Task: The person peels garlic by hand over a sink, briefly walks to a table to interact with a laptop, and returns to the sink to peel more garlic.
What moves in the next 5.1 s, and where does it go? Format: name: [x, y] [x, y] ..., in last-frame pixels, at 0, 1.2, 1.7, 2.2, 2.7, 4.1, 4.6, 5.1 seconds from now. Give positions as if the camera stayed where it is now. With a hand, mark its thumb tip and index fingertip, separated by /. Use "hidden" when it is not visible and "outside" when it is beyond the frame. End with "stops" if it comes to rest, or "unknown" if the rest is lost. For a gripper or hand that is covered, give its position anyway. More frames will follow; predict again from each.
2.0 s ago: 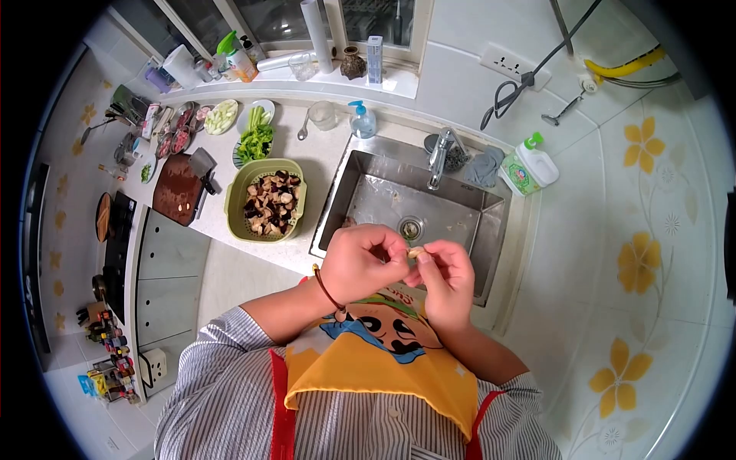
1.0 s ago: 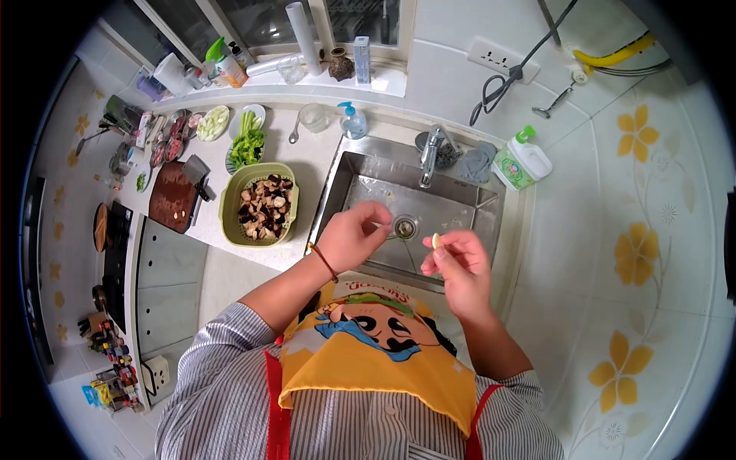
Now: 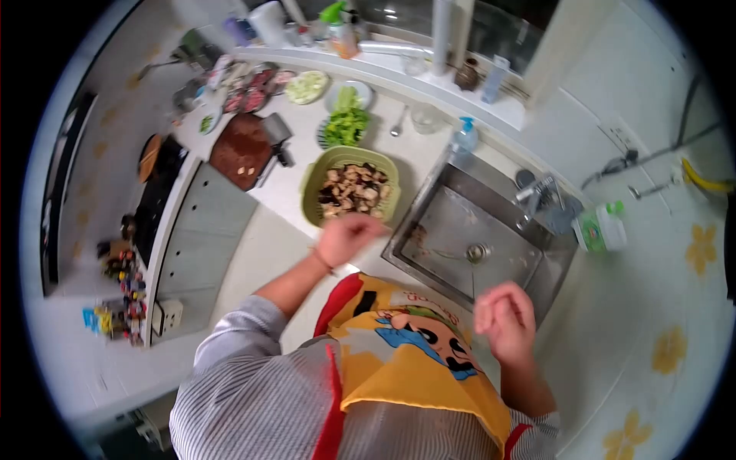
left hand: [375, 230]/[379, 227] [254, 162]/[253, 162] [272, 277]/[275, 275] [295, 398]/[298, 390] [291, 441]/[294, 441] outside outside outside
right hand: [499, 301]/[485, 302] [380, 179]/[386, 163] [426, 250]/[429, 249] [378, 320]/[376, 318] [145, 456]/[148, 455] outside outside [181, 441]/[181, 440]

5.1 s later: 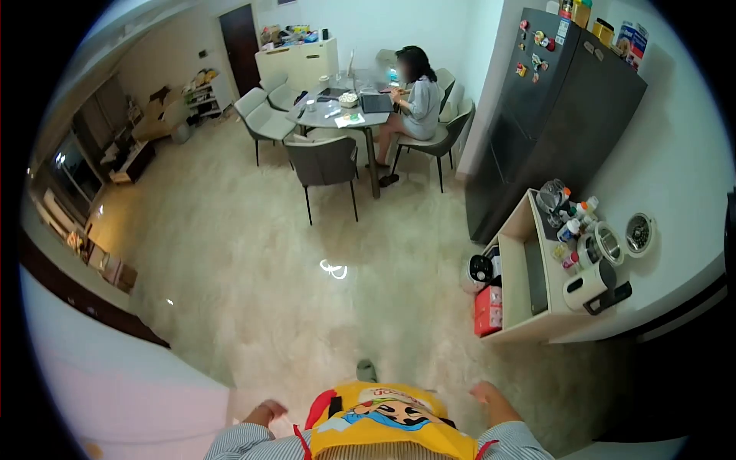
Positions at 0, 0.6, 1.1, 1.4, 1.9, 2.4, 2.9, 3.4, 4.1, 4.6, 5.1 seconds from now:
left hand: [289, 413]/[284, 414] [386, 226]/[384, 229] [355, 159]/[355, 160] [347, 136]/[345, 138] [408, 139]/[409, 140] [431, 172]/[430, 176] [423, 189]/[423, 194] [429, 151]/[429, 156] [443, 147]/[444, 151] [449, 150]/[450, 153] [440, 151]/[441, 153]
right hand: [471, 399]/[474, 394] [463, 208]/[463, 210] [423, 126]/[424, 128] [417, 119]/[418, 121] [401, 110]/[401, 112] [398, 121]/[397, 124] [387, 97]/[385, 98] [379, 89]/[375, 88] [372, 90]/[369, 89] [373, 90]/[369, 89] [376, 88]/[375, 87]

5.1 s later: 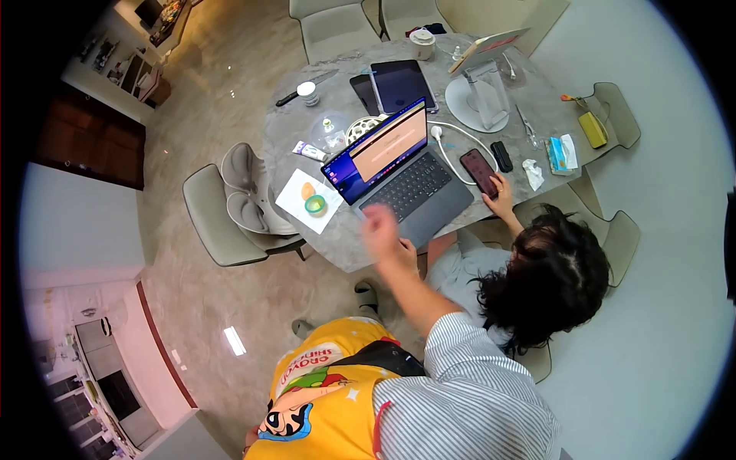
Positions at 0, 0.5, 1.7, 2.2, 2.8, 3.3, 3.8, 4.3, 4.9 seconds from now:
right hand: [363, 225]/[365, 218] [249, 382]/[241, 375] unknown

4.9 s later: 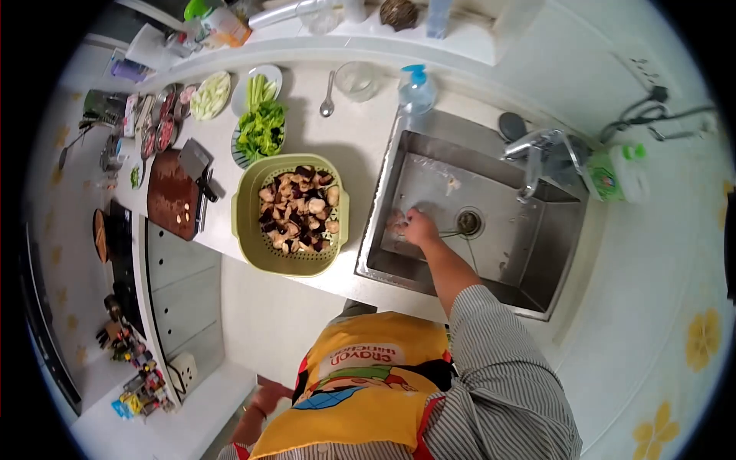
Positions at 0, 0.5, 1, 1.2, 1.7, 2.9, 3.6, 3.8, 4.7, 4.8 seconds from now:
garlic clove: hidden [409, 237] [502, 376] [531, 395] [536, 407] [535, 384] [580, 383] [580, 385] [575, 381] [574, 380]
left hand: [284, 397]/[287, 389] [270, 346]/[268, 334] [489, 382]/[491, 371] [524, 400]/[525, 391] [529, 409]/[530, 404] [527, 389]/[524, 387] [575, 405]/[588, 398] [573, 398]/[581, 395] [560, 396]/[565, 395] [558, 396]/[562, 394]
right hand: [403, 226]/[408, 219] [407, 236]/[414, 234] [504, 385]/[514, 376] [529, 401]/[542, 395] [539, 411]/[546, 409] [540, 393]/[546, 388] [571, 375]/[573, 359] [570, 384]/[576, 365] stops

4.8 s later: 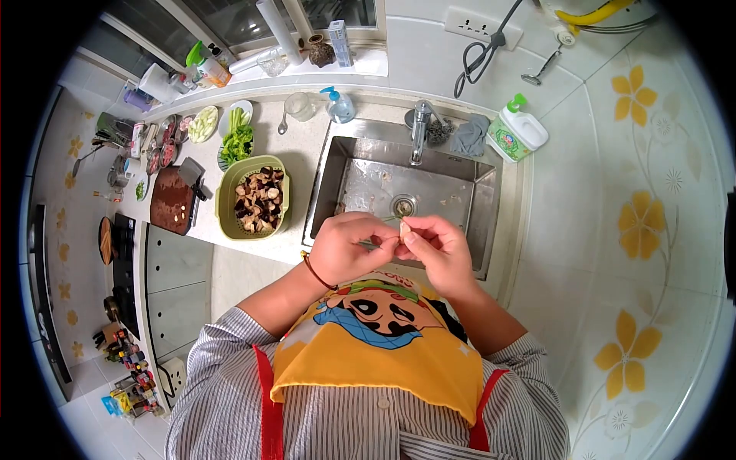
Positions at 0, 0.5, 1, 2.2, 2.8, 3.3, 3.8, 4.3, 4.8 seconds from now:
garlic clove: [405, 231] [408, 236] [410, 228] [416, 232] [412, 232] [407, 229] [416, 231] [434, 227] [437, 228]
left hand: [390, 243]/[389, 238] [369, 208]/[365, 205] [395, 245]/[399, 237] [368, 215]/[366, 210] [395, 248]/[398, 238] [394, 245]/[389, 237] [372, 211]/[366, 204] [386, 239]/[386, 234] [386, 250]/[382, 244]
right hand: [408, 235]/[402, 223] [417, 242]/[407, 232] [419, 233]/[408, 225] [425, 239]/[412, 223] [417, 238]/[408, 225] [414, 235]/[402, 222] stops

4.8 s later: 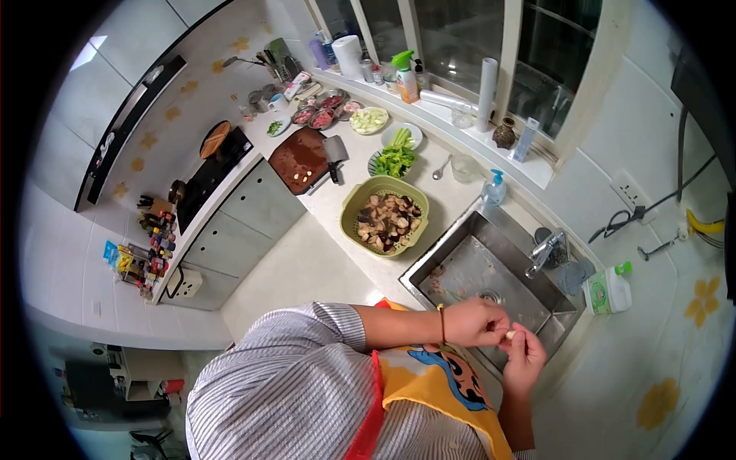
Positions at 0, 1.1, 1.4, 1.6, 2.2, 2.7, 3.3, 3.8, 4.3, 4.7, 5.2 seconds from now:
garlic clove: [511, 335] [512, 334] [526, 335] [507, 331] hidden hidden [306, 178] stops
garlic clove: hidden hidden hidden hidden hidden hidden hidden hidden [456, 272] [493, 320] [505, 334]
left hand: [500, 335]/[499, 329] [503, 334]/[499, 337] [500, 301]/[494, 299] [502, 322]/[509, 316] [389, 226]/[392, 226] [306, 169]/[302, 170] [283, 211]/[283, 207] [268, 267]/[269, 266] [407, 264]/[415, 260] [484, 321]/[490, 314] [496, 334]/[501, 329]
right hand: [520, 333]/[516, 326] [511, 339]/[511, 326] [525, 337]/[526, 326] [508, 335]/[511, 327] [454, 292]/[451, 295] [273, 148]/[265, 133] [447, 274]/[449, 274] [436, 269]/[438, 271] [460, 272]/[460, 268] [500, 322]/[496, 317] [517, 331]/[507, 329]

